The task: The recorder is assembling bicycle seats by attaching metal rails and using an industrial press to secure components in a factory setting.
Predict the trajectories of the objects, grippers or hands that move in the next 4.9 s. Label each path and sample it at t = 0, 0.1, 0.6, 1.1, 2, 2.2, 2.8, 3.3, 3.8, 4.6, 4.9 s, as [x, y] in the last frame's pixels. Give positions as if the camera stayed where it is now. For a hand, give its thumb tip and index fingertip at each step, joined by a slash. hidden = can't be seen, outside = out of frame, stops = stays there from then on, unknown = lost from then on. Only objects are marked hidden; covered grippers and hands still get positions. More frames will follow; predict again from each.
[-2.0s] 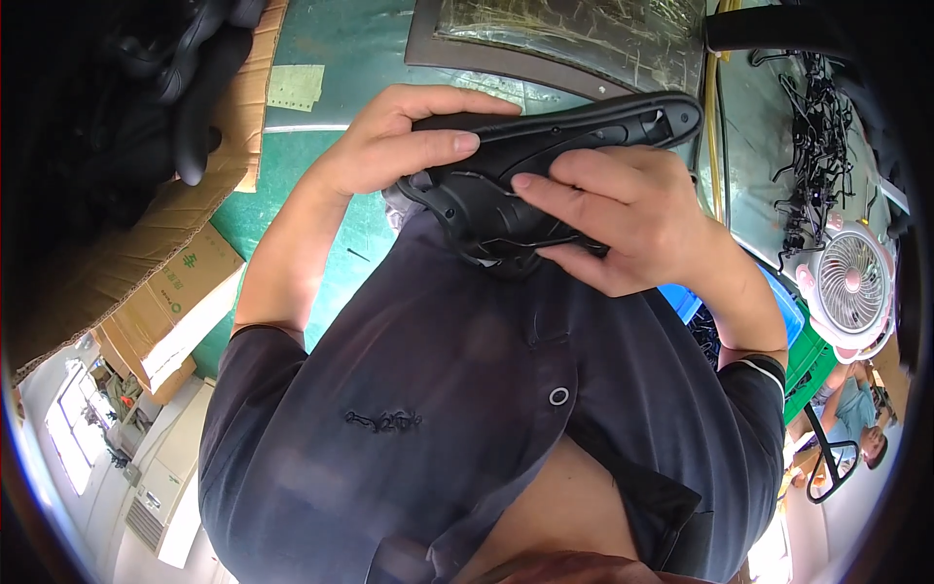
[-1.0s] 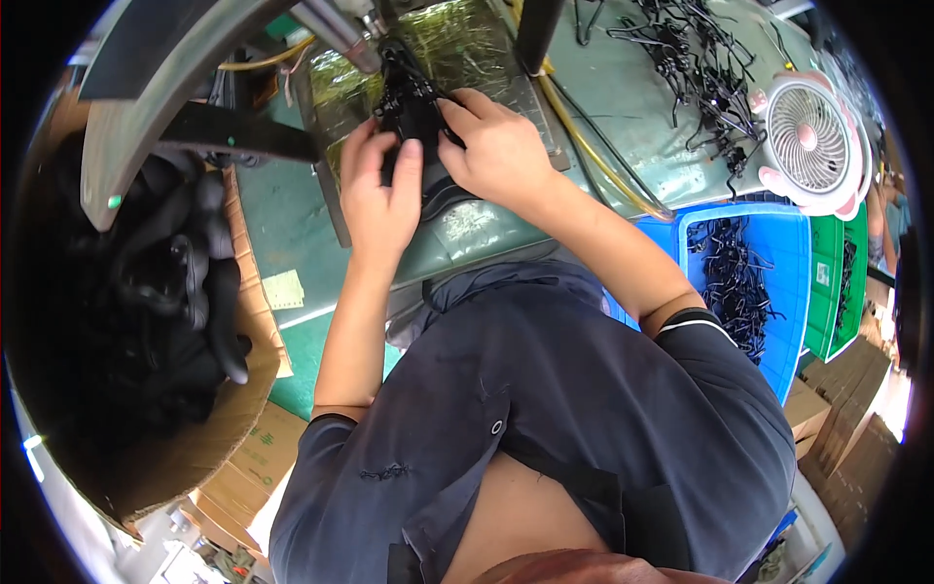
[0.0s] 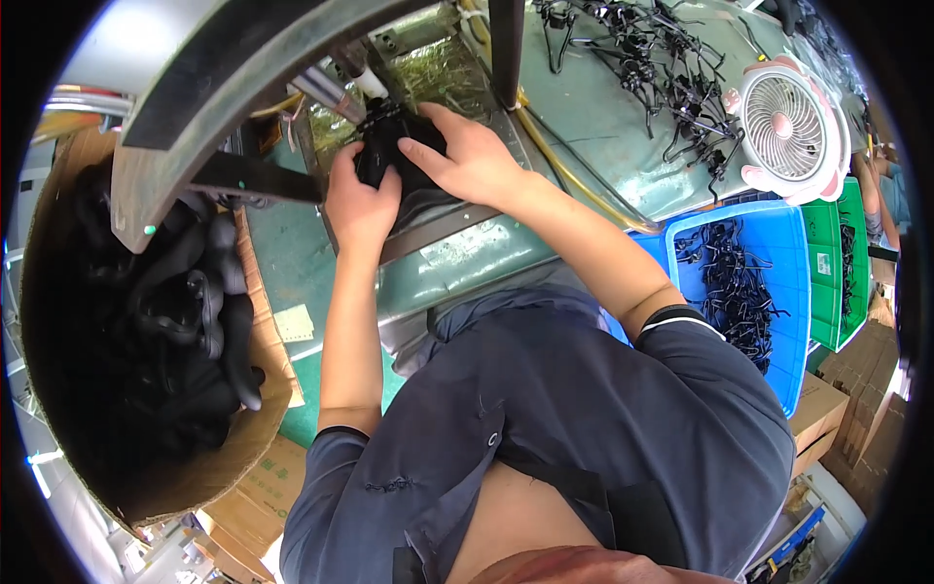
black bicycle saddle: [401, 149] [407, 163] [622, 35] hidden hidden hidden hidden hidden hidden hidden hidden
black bicycle saddle: hidden hidden hidden hidden [230, 220] [260, 264] [316, 289] [346, 310] [418, 318] [415, 319] [411, 194]
black metal seat rail with clamp: hidden hidden hidden hidden [583, 110] [589, 103] [581, 135] [473, 260] [475, 319] [437, 316] [402, 160]
left hand: [383, 171]/[352, 149] [374, 184]/[357, 155] [396, 247]/[400, 214] [286, 244]/[280, 231] [184, 250]/[199, 231] [218, 314]/[229, 287] [386, 334]/[362, 328] [319, 339]/[302, 323] [379, 333]/[374, 303] [382, 298]/[389, 271] [370, 205]/[367, 190]
right hand: [410, 150]/[425, 110] [435, 157]/[429, 113] [576, 91]/[589, 81] [498, 12]/outside [565, 122]/[597, 90] [571, 113]/[601, 86] [559, 156]/[558, 98] [472, 277]/[424, 227] [481, 332]/[428, 302] [453, 313]/[392, 291] [427, 190]/[437, 140]

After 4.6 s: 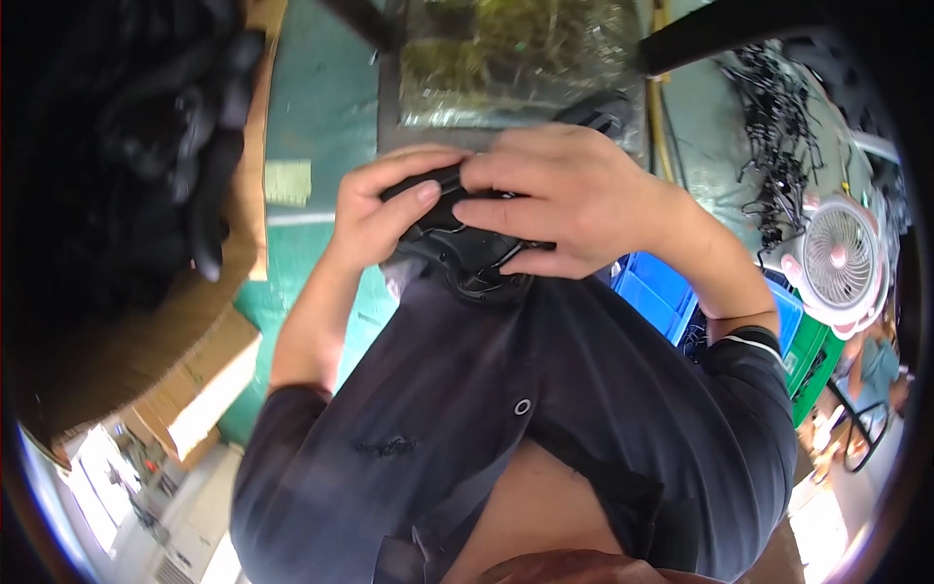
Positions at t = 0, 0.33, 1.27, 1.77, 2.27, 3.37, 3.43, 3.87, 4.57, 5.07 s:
black bicycle saddle: [474, 234] [519, 90] [522, 47] [752, 150] hidden hidden hidden hidden hidden hidden
black metal seat rail with clamp: [511, 245] [529, 51] [525, 18] hidden hidden hidden hidden hidden hidden hidden
black bicycle saddle: hidden hidden hidden hidden hidden hidden hidden [260, 54] [360, 118] [372, 125]
tangled bunch of black seat rails: hidden hidden [839, 145] [839, 145] [839, 145] [780, 104] [775, 100] [753, 122] [746, 127] [758, 139]
left hand: [436, 190]/[458, 162] [467, 77]/[463, 59] [502, 56]/[476, 11] [490, 101]/[509, 80] outside outside outside [272, 82]/[309, 66] [402, 174]/[397, 138] [353, 101]/[341, 39]
right hand: [521, 247]/[477, 193] [542, 98]/[579, 56] [548, 34]/[581, 14] [674, 141]/[691, 129] unknown

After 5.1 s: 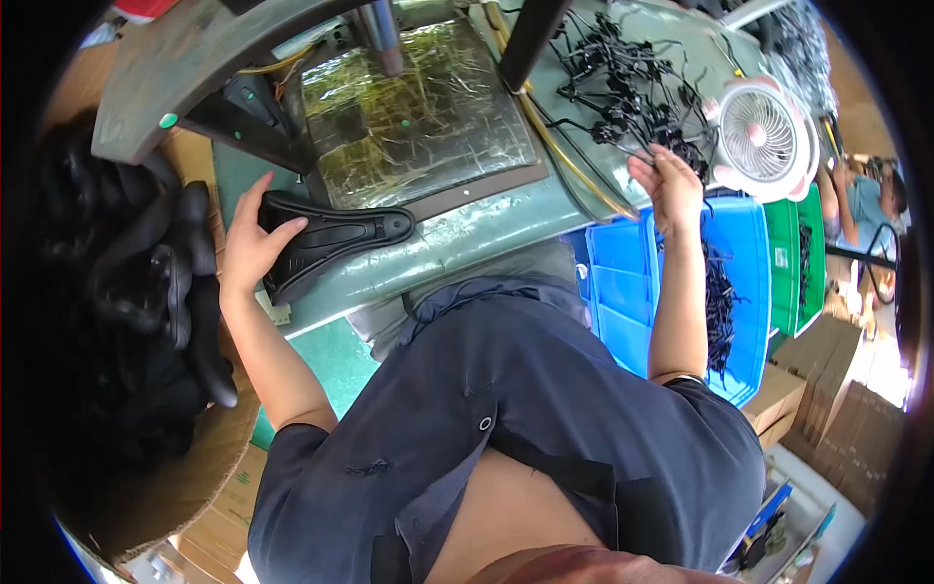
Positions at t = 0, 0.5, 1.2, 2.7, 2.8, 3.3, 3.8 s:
black bicycle saddle: [321, 238] [373, 233] [470, 258] [429, 165] [431, 162] [427, 164] [423, 134]
black metal seat rail with clamp: hidden [597, 146] [558, 230] [418, 120] [416, 121] [405, 125] [415, 112]
left hand: [299, 224]/[270, 175] [331, 233]/[314, 221] [419, 236]/[425, 213] [377, 170]/[382, 167] [382, 154]/[367, 152] [362, 129]/[364, 144] [406, 153]/[389, 156]
right hand: [658, 155]/[648, 145] [583, 153]/[611, 117] [548, 250]/[513, 192] [452, 140]/[451, 105] [449, 130]/[451, 106] [422, 106]/[430, 113] [438, 163]/[447, 114]

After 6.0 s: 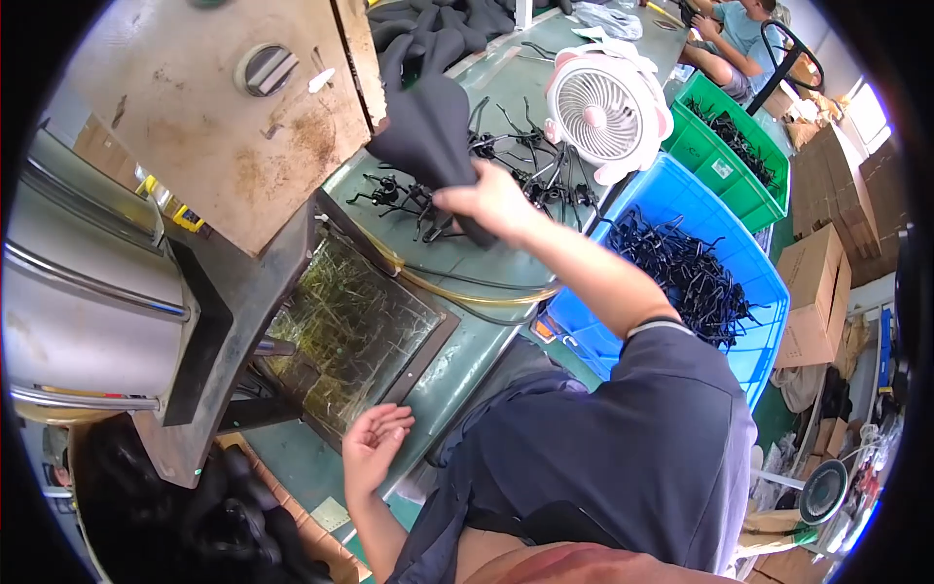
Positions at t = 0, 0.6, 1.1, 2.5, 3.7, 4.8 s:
black bicycle saddle: hidden hidden hidden [317, 480] [423, 391] [412, 457]
black metal seat rail with clamp: hidden hidden [456, 216] [474, 223] [476, 380] [464, 453]
left hand: [396, 429]/[388, 402] [265, 452]/[260, 448] [258, 370]/[230, 378] [408, 483]/[364, 451] [393, 386]/[381, 364] [409, 431]/[416, 401]
right hand: [435, 206]/[447, 182] [460, 241]/[447, 222] [465, 211]/[445, 200] [467, 238]/[469, 206] [475, 392]/[436, 356] [474, 437]/[429, 442]

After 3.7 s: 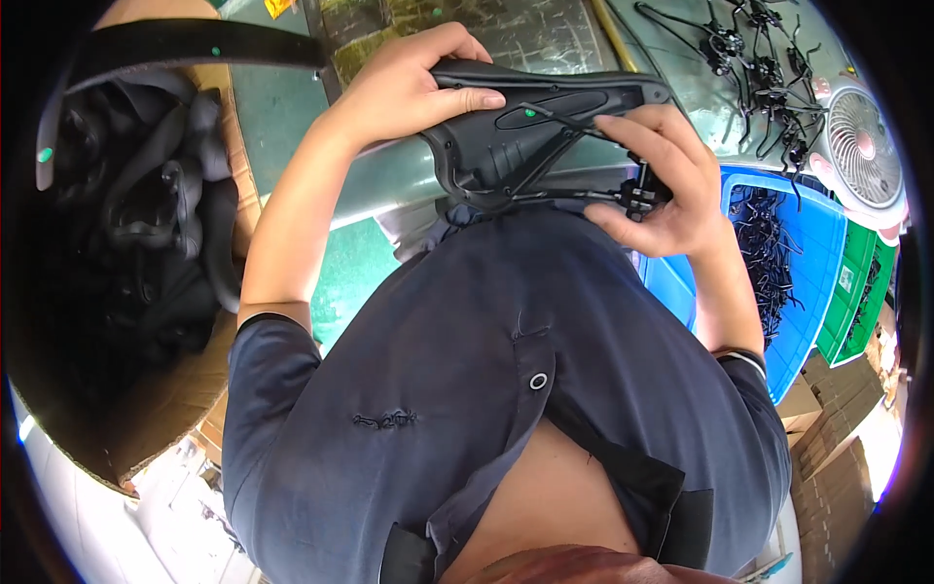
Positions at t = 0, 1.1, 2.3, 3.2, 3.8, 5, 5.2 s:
black bicycle saddle: [525, 134] [494, 217] [427, 7] [669, 24] hidden hidden hidden
black metal seat rail with clamp: [620, 187] [523, 254] outside hidden hidden hidden hidden
black bicycle saddle: hidden hidden hidden hidden hidden [217, 216] [294, 172]
black metal seat rail with clamp: hidden hidden hidden hidden hidden [715, 33] [695, 35]
left hand: [479, 98]/[483, 62] [467, 169]/[503, 137] [414, 12]/[395, 18] [424, 65]/[460, 44] [265, 102]/[257, 88] [237, 206]/[195, 232] [347, 213]/[291, 211]
right hand: [595, 193]/[605, 115] [545, 241]/[494, 209] [435, 8]/outside [607, 69]/[649, 20] unknown

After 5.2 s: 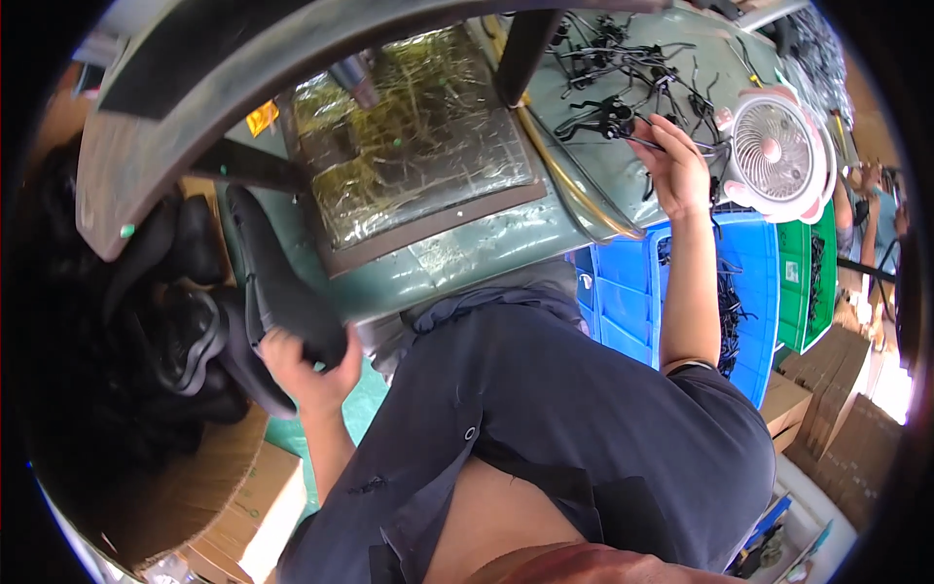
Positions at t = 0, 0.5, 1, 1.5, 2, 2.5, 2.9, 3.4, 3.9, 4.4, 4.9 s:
black bicycle saddle: [289, 292] [310, 271] [324, 293] [403, 321] [428, 323] [427, 332] [434, 322] [403, 161] [399, 141] [438, 209] [670, 3]
black metal seat rail with clamp: [606, 120] [612, 127] [581, 192] [478, 306] [486, 321] [461, 350] [465, 317] [388, 135] [388, 114] [411, 169] hidden
left hand: [336, 328]/[291, 327] [354, 315]/[320, 301] [302, 320]/[298, 313] [360, 330]/[353, 291] [384, 302]/[401, 272] [389, 308]/[407, 279] [393, 286]/[402, 258] [395, 172]/[377, 170] [385, 150]/[358, 142] [387, 199]/[384, 176] [329, 251]/[329, 242]
right hand: [657, 129]/[649, 116] [610, 145]/[623, 106] [558, 220]/[551, 154] [477, 331]/[432, 280] [480, 337]/[441, 298] [465, 351]/[416, 327] [469, 323]/[419, 301] [422, 161]/[422, 126] [399, 138]/[427, 83] [501, 179]/[493, 118] [649, 42]/[653, 38]

